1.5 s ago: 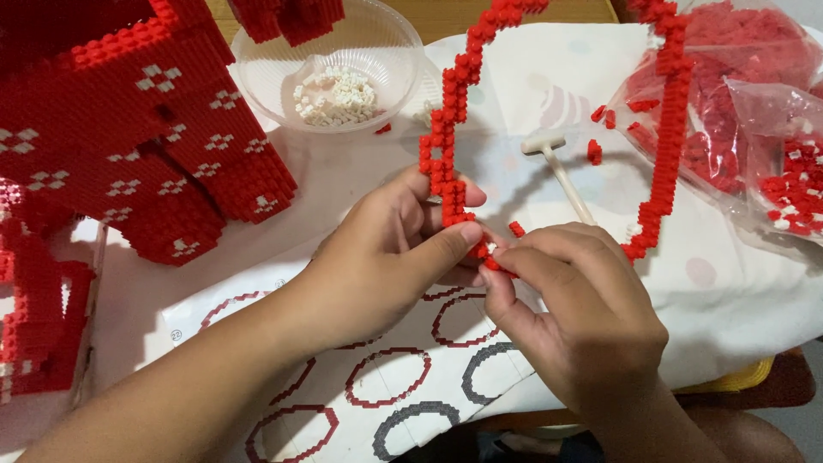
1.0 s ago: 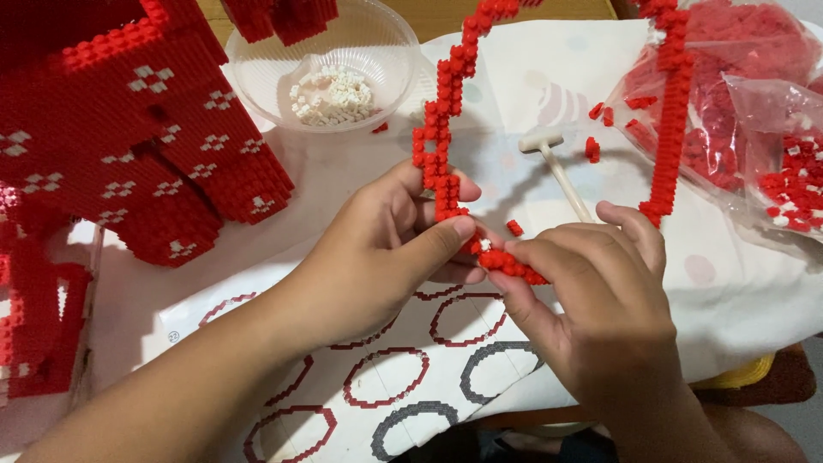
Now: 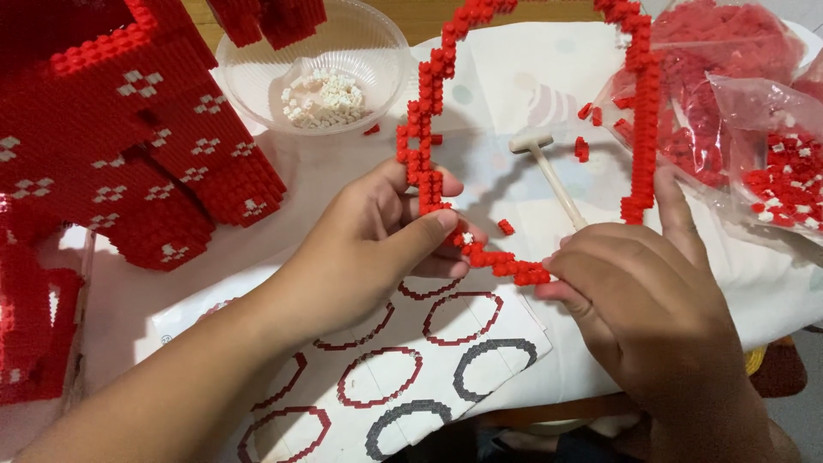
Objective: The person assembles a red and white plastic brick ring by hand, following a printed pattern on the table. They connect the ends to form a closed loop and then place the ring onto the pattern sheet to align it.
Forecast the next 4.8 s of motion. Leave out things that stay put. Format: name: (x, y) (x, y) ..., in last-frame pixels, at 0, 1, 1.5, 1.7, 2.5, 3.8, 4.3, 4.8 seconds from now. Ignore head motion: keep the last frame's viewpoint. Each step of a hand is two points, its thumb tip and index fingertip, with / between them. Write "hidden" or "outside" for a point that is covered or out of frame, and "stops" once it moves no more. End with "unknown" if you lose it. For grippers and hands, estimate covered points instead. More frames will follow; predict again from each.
red and white brick ring: (530, 135) (360, 247) (339, 256) (346, 252) (345, 253) (367, 266) (380, 265) (412, 291)
left hand: (450, 215)/(453, 196) (495, 274)/(497, 268) (483, 243)/(497, 214) (485, 245)/(484, 241) (467, 229)/(481, 207) (478, 237)/(461, 256) (444, 188)/(472, 173) (455, 201)/(454, 213)
right hand: (534, 287)/(556, 276) (471, 338)/(479, 313) (475, 275)/(494, 231) (479, 269)/(491, 242) (476, 271)/(494, 249) (479, 237)/(482, 219) (490, 226)/(494, 224) (477, 212)/(472, 199)

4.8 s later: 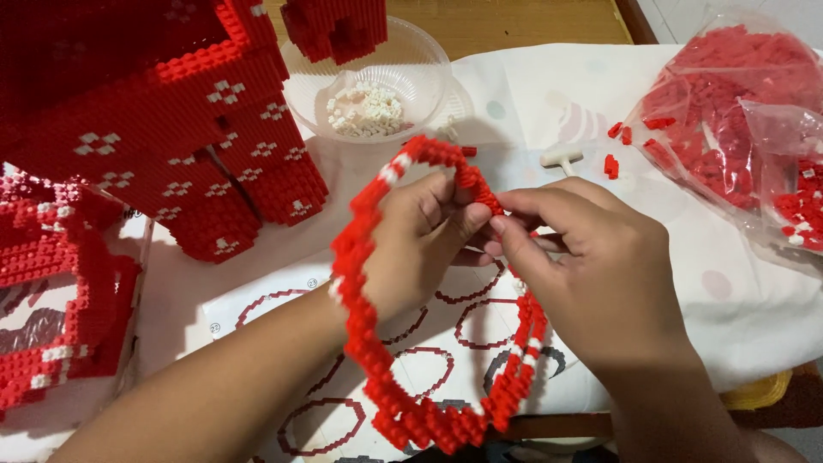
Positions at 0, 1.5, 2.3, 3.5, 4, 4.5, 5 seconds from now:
red and white brick ring: (440, 293) (434, 275) (441, 287) (440, 283) (438, 281) (427, 282) (426, 284)
left hand: (484, 209)/(483, 220) (481, 185)/(521, 193) (479, 185)/(501, 185) (481, 187)/(507, 180) (477, 185)/(501, 159) (450, 154)/(488, 151) (455, 159)/(490, 156)
right hand: (507, 220)/(503, 208) (504, 202)/(507, 181) (502, 212)/(512, 193) (512, 220)/(520, 200) (515, 221)/(520, 180) (554, 228)/(541, 179) (546, 224)/(535, 187)

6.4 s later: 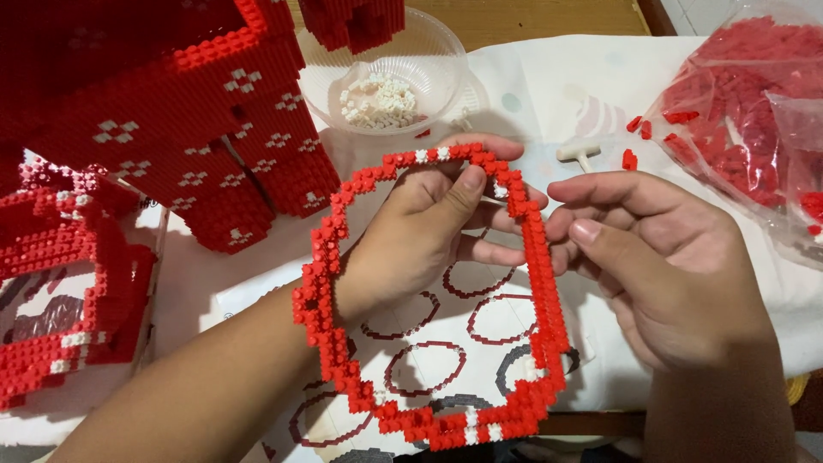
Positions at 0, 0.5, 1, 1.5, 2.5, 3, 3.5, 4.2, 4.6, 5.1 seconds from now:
red and white brick ring: (431, 295) (430, 284) (432, 276) (433, 265) (434, 262) (434, 262) (434, 262) (433, 254) (434, 249) (445, 253)
left hand: (483, 170)/(520, 158) (476, 161)/(508, 150) (468, 153)/(502, 148) (464, 142)/(502, 139) (461, 138)/(499, 133) (463, 138)/(499, 131) (466, 136)/(498, 132) (464, 135)/(499, 119) (444, 126)/(481, 109) (448, 137)/(473, 110)
right hand: (572, 228)/(556, 191) (569, 228)/(552, 191) (542, 275)/(557, 193) (446, 414)/(444, 368) (447, 405)/(450, 373) (447, 405)/(449, 372) (446, 403)/(450, 373) (454, 397)/(454, 371) (587, 304)/(612, 228) (576, 255)/(550, 262)

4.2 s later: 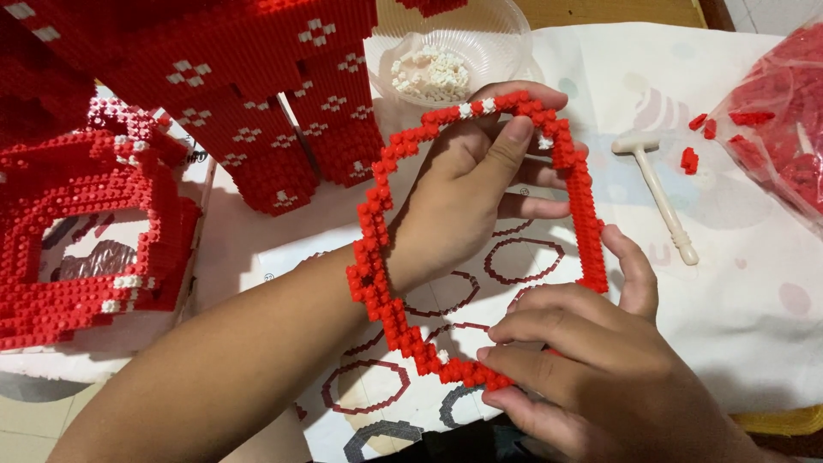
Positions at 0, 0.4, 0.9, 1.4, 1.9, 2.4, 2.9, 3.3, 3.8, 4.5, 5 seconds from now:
red and white brick ring: (478, 242) (480, 236) (491, 242) (739, 151) (657, 241) (658, 233) (649, 232) (675, 221) (703, 240) (685, 263) (684, 234)
left hand: (530, 118)/(567, 106) (511, 107)/(548, 93) (522, 117)/(546, 92) (493, 112)/(540, 106) (589, 279)/(608, 219) (589, 266)/(612, 226) (609, 279)/(617, 237) (620, 301)/(637, 234) (590, 297)/(622, 249) (632, 349)/(647, 289) (622, 311)/(633, 262)
right hand: (484, 390)/(487, 364) (636, 310)/(674, 233) (627, 258)/(595, 263) unknown

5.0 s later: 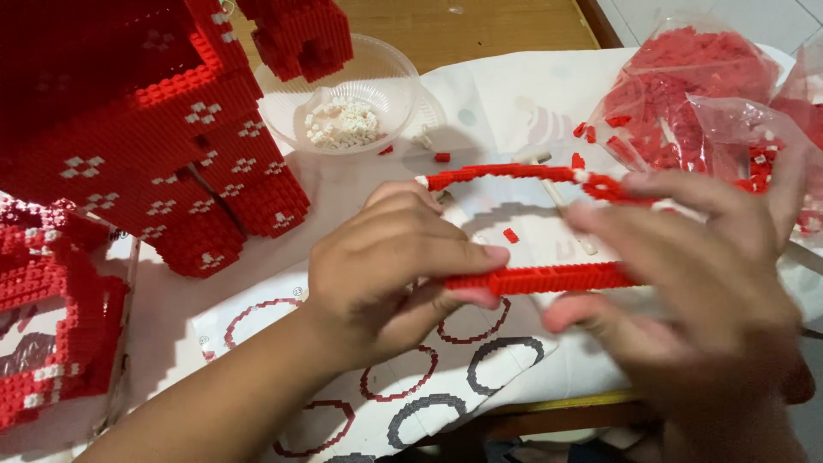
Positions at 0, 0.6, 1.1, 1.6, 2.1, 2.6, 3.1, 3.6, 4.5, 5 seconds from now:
red and white brick ring: (540, 229) (580, 236) (551, 239) (534, 247) (548, 244) (540, 251) (528, 245) (528, 269) (555, 266) (575, 221)
left hand: (498, 302)/(497, 259) (495, 291)/(496, 239) (477, 256)/(479, 235) (506, 331)/(530, 289) (479, 293)/(490, 260) (532, 326)/(523, 263) (519, 312)/(521, 274) (501, 312)/(506, 270) (510, 306)/(511, 257) (497, 272)/(496, 245)
right hand: (544, 320)/(584, 233) (639, 300)/(659, 254) (609, 304)/(638, 243) (553, 316)/(545, 300) (602, 314)/(615, 260) (554, 313)/(552, 271) (517, 298)/(545, 263) (517, 340)/(559, 267) (609, 288)/(617, 249) (583, 332)/(646, 224)

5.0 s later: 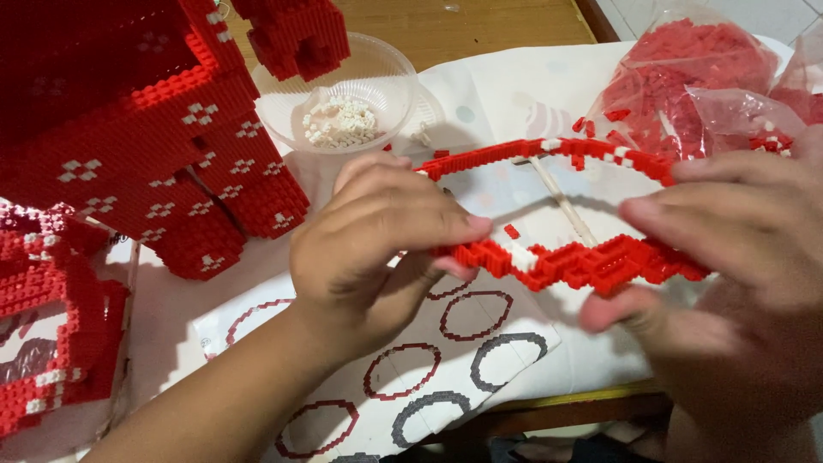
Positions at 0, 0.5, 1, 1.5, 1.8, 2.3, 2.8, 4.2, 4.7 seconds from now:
red and white brick ring: (559, 213) (562, 262) (544, 232) (567, 244) (527, 235) (562, 246) (536, 114) (541, 244) (567, 207)
left hand: (482, 265)/(480, 238) (505, 322)/(514, 252) (458, 237)/(482, 239) (510, 330)/(504, 249) (470, 277)/(493, 247) (471, 284)/(480, 247) (407, 170)/(416, 133) (437, 174)/(458, 180) (448, 187)/(456, 183)
right hand: (571, 324)/(632, 215) (558, 322)/(592, 273) (600, 325)/(616, 230) (649, 244)/(612, 238) (556, 286)/(572, 238) (619, 290)/(622, 261) (703, 69)/(686, 73) (700, 237)/(639, 310) (733, 167)/(691, 236)

